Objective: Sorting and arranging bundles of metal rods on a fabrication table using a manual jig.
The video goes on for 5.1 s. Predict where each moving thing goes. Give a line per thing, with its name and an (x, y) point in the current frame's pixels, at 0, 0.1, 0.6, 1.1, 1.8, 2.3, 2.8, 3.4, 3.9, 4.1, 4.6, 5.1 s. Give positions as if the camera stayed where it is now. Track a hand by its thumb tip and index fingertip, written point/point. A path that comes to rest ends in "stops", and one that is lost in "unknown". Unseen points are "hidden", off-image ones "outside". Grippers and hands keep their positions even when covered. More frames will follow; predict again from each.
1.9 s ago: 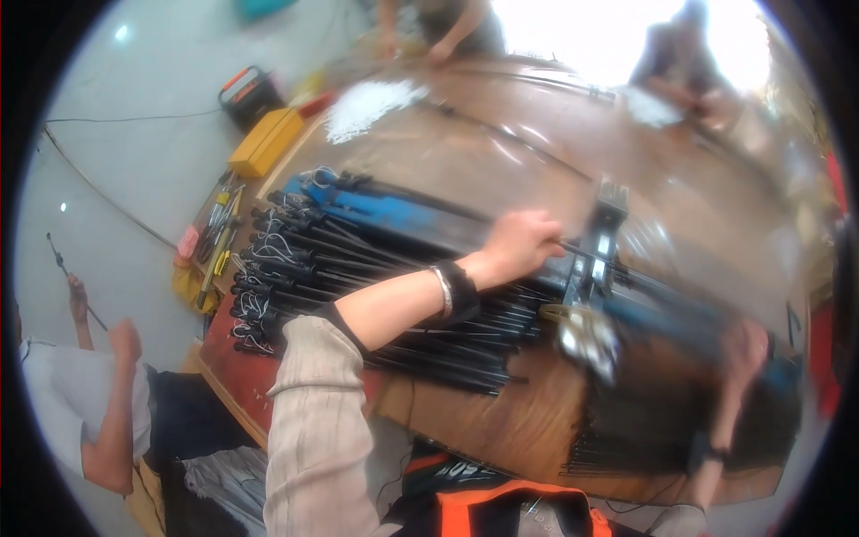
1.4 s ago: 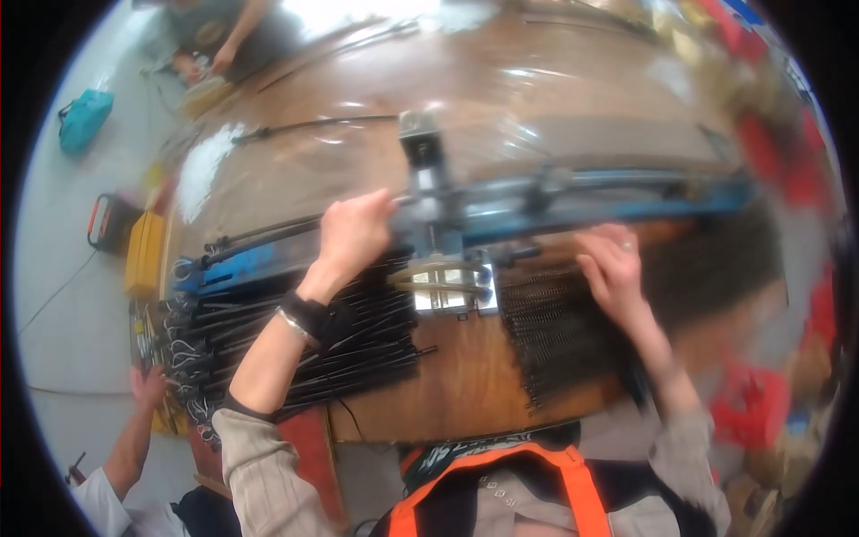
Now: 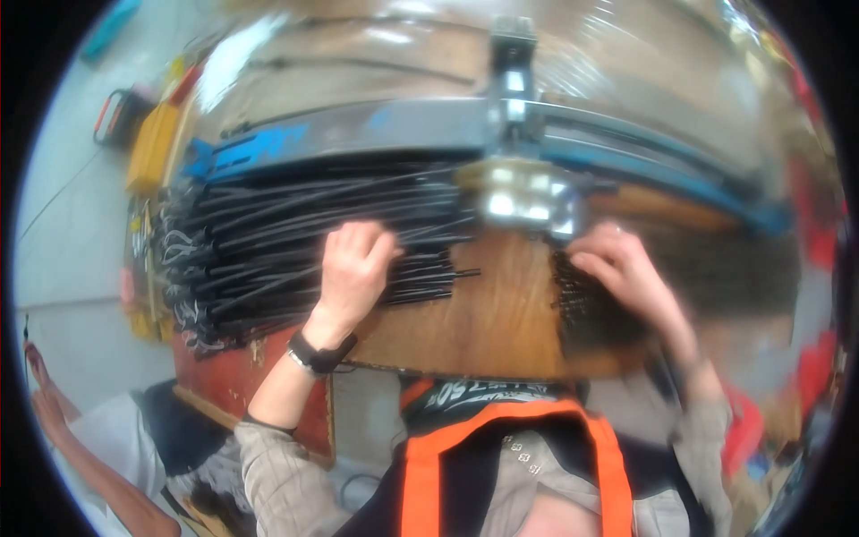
black umbrella shaft with handle: (329, 255) (332, 254) (403, 289) (438, 156) (456, 146) (305, 70) (251, 159) (365, 130) (378, 119) (374, 117) (377, 114) (370, 80)
long thin coil spring: hidden (646, 263) (635, 301) (677, 212) (675, 217) outside outside (609, 136) (618, 137) hidden hidden hidden
left hand: (391, 249)/(391, 238) (394, 254)/(401, 240) (462, 304)/(484, 283) (516, 172)/(596, 140) (539, 177)/(586, 164) (336, 55)/(339, 30) (246, 158)/(245, 133) (455, 105)/(443, 102) (468, 110)/(446, 113) (467, 106)/(452, 112) (459, 105)/(448, 110) (420, 80)/(418, 77)
right hand: (576, 264)/(581, 256) (568, 262)/(573, 252) (542, 304)/(548, 278) (677, 236)/(698, 216) (663, 231)/(692, 191) (639, 170)/(636, 155) (467, 88)/(467, 82) (716, 161)/(716, 161) (718, 171)/(718, 168) (675, 186)/(679, 163) (604, 212)/(608, 183) (581, 286)/(581, 254)

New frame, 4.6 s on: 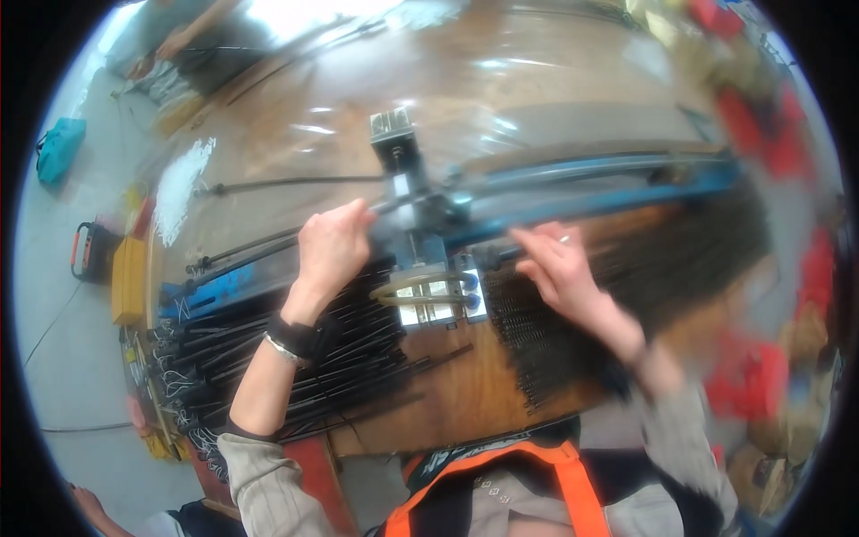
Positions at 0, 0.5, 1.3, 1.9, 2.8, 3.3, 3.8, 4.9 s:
black umbrella shaft with handle: (309, 235) (295, 202) (280, 181) stops
black umbrella shaft with handle: hidden hidden (298, 380) (364, 406) (531, 227) (564, 223) (389, 237) (203, 293)
long thin coil spring: hidden hidden hidden (607, 307) (650, 237) (689, 262) (620, 224) (388, 24)
left hand: (368, 215)/(361, 222) (330, 201)/(327, 199) (346, 355)/(334, 352) (406, 399)/(415, 381) (534, 234)/(559, 217) (590, 248)/(610, 225) (465, 236)/(502, 203) (207, 292)/(200, 270)
right hand: (528, 266)/(522, 238) (531, 337)/(518, 312) (521, 315)/(521, 308) (515, 343)/(511, 331) (618, 255)/(636, 213) (649, 240)/(660, 218) (648, 244)/(649, 228) (402, 194)/(403, 191)

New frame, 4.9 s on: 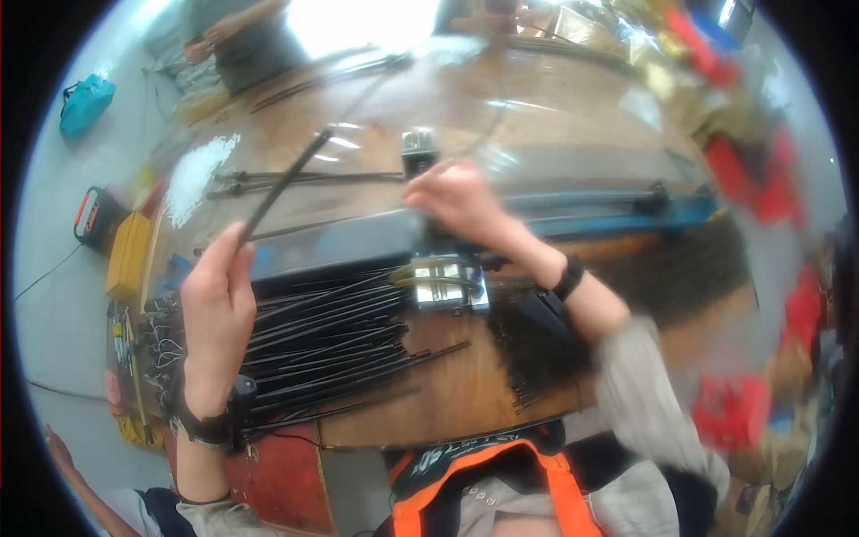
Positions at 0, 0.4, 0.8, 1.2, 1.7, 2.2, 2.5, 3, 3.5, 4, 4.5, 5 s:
black umbrella shaft with handle: (235, 248) (237, 272) (240, 272) (311, 237) (316, 237) (313, 236) (320, 231) (333, 218) (296, 212) stops
black umbrella shaft with handle: hidden hidden hidden hidden hidden hidden hidden hidden hidden (287, 318) (343, 360) (414, 354)
long thin coil spring: (436, 56) (388, 77) (404, 114) (507, 200) (515, 203) hidden hidden hidden hidden hidden hidden hidden
long thin coil spring: hidden hidden hidden hidden hidden hidden hidden hidden hidden hidden (582, 308) (600, 320)
left hand: (241, 246)/(237, 227) (243, 271)/(239, 256) (249, 269)/(245, 254) (386, 219)/(375, 218) (394, 216)/(381, 222) (382, 220)/(373, 225) (377, 221)/(375, 224) (386, 207)/(384, 207) (354, 307)/(347, 300) (343, 298)/(339, 289) (387, 357)/(399, 336) (456, 356)/(476, 333)
right hand: (421, 198)/(420, 197) (396, 202)/(400, 197) (466, 186)/(461, 193) (623, 194)/(623, 192) (623, 197)/(624, 196) (568, 258)/(565, 241) (536, 268)/(534, 247) (509, 290)/(507, 270) (516, 310)/(512, 294) (516, 310)/(511, 300) (502, 332)/(502, 319) (529, 343)/(534, 321)

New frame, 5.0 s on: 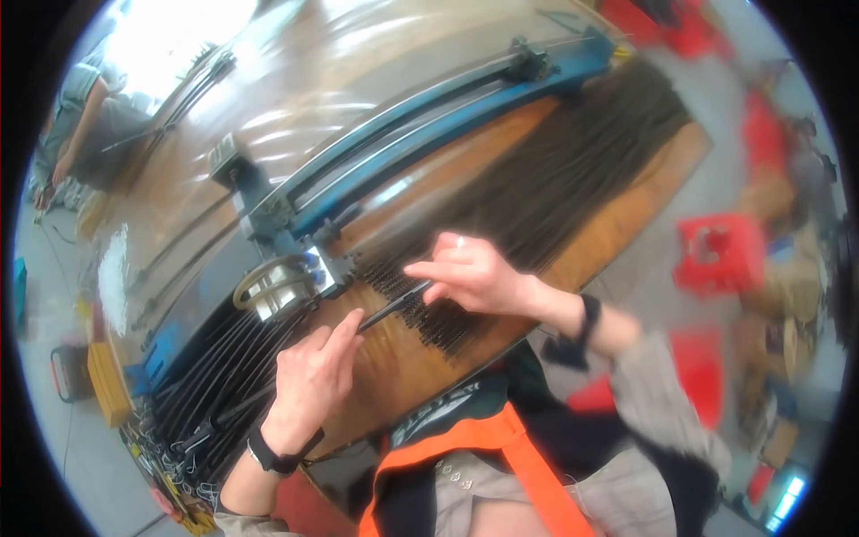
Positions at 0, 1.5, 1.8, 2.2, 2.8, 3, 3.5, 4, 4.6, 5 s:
black umbrella shaft with handle: (309, 360) (298, 227) (301, 247) (281, 262) (242, 306) (236, 311) (225, 332) (234, 338) (151, 319) (168, 362)
long thin coil spring: (503, 235) (535, 130) (501, 145) (469, 155) (413, 182) (392, 178) (395, 220) (403, 199) (184, 77) (138, 160)
left hand: (355, 340)/(361, 310) (389, 205)/(416, 171) (375, 221)/(402, 186) (319, 230)/(347, 190) (228, 304)/(242, 258) (230, 321)/(237, 278) (226, 336)/(231, 294) (233, 342)/(237, 304) (131, 344)/(124, 328) (147, 384)/(139, 370)
right hand: (426, 295)/(418, 270) (544, 111)/(545, 99) (539, 116)/(538, 106) (467, 157)/(460, 131) (420, 185)/(411, 166) (368, 192)/(362, 173) (380, 254)/(374, 244) (378, 247)/(368, 221) (293, 187)/(291, 178) (236, 230)/(243, 224)

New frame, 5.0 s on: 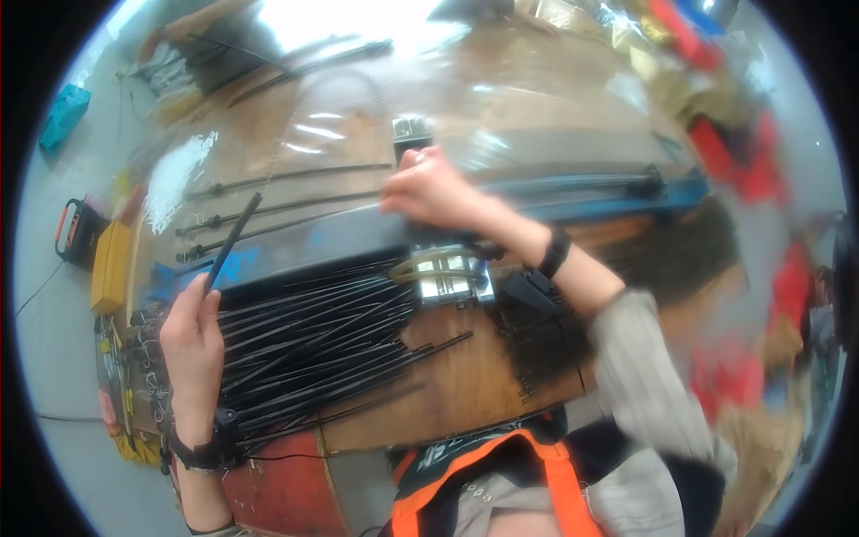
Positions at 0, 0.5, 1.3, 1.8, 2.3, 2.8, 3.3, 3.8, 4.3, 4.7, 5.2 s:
black umbrella shaft with handle: (208, 285) (292, 250) (314, 237) (325, 226) (305, 207) (287, 160) stops
black umbrella shaft with handle: hidden hidden hidden hidden hidden (303, 342) (381, 361) (380, 357) (338, 349) (361, 327) (473, 213)
long thin coil spring: (342, 74) (509, 195) hidden hidden hidden hidden hidden hidden hidden hidden hidden
long thin coil spring: hidden hidden hidden hidden hidden hidden (578, 311) (578, 314) (571, 281) (566, 257) (616, 248)
left hand: (209, 293)/(206, 272) (343, 231)/(344, 222) (382, 208)/(374, 212) (377, 209)/(372, 211) (343, 200)/(345, 194) (353, 326)/(344, 319) (417, 364)/(419, 352) (432, 358)/(435, 347) (449, 338)/(456, 321) (433, 312)/(455, 287) (488, 233)/(525, 203)
right hand: (388, 201)/(394, 199) (611, 180)/(611, 179) (576, 225)/(573, 207) (522, 256)/(519, 238) (549, 247)/(543, 244) (535, 298)/(534, 294) (501, 337)/(500, 324) (514, 328)/(494, 313) (501, 317)/(498, 309) (562, 263)/(570, 241) (577, 248)/(598, 210)

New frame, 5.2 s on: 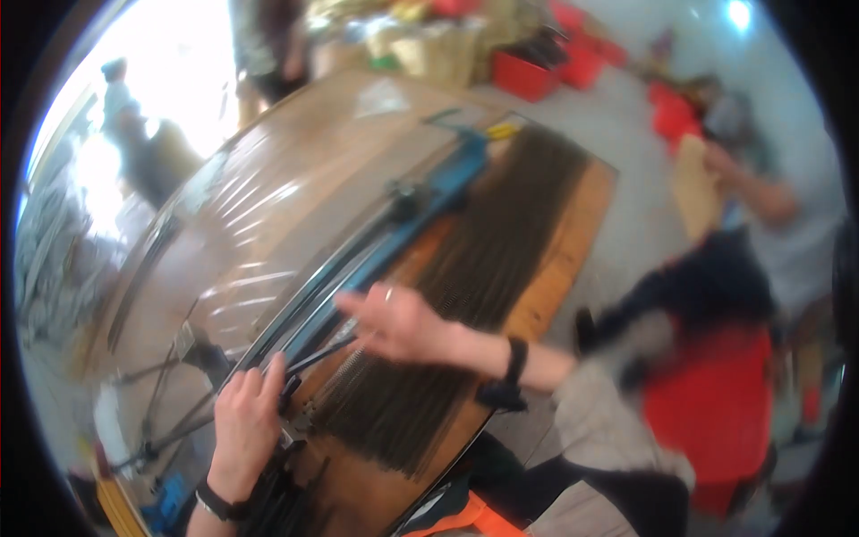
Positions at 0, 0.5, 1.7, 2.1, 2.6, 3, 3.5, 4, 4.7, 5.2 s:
black umbrella shaft with handle: (242, 392) (218, 438) (167, 506) (180, 480) (199, 440) (198, 436) (199, 432) (193, 444) (197, 428) (197, 435)
long thin coil spring: (396, 311) (366, 321) (135, 328) (261, 326) (303, 305) hidden hidden hidden hidden hidden
left hand: (268, 392)/(273, 353) (266, 417)/(272, 380) (169, 504)/(158, 492) (192, 457)/(186, 447) (233, 387)/(230, 397) (229, 391)/(228, 398) (225, 394)/(226, 401) (226, 390)/(223, 398) (221, 395)/(219, 403) (219, 400)/(220, 403)
right hand: (366, 333)/(354, 293) (357, 340)/(344, 323) (224, 392)/(227, 385) (359, 242)/(354, 246) (400, 216)/(400, 216) (362, 276)/(348, 266) (367, 346)/(350, 340) (354, 275)/(332, 256) (345, 361)/(325, 349) (331, 375)/(320, 361)

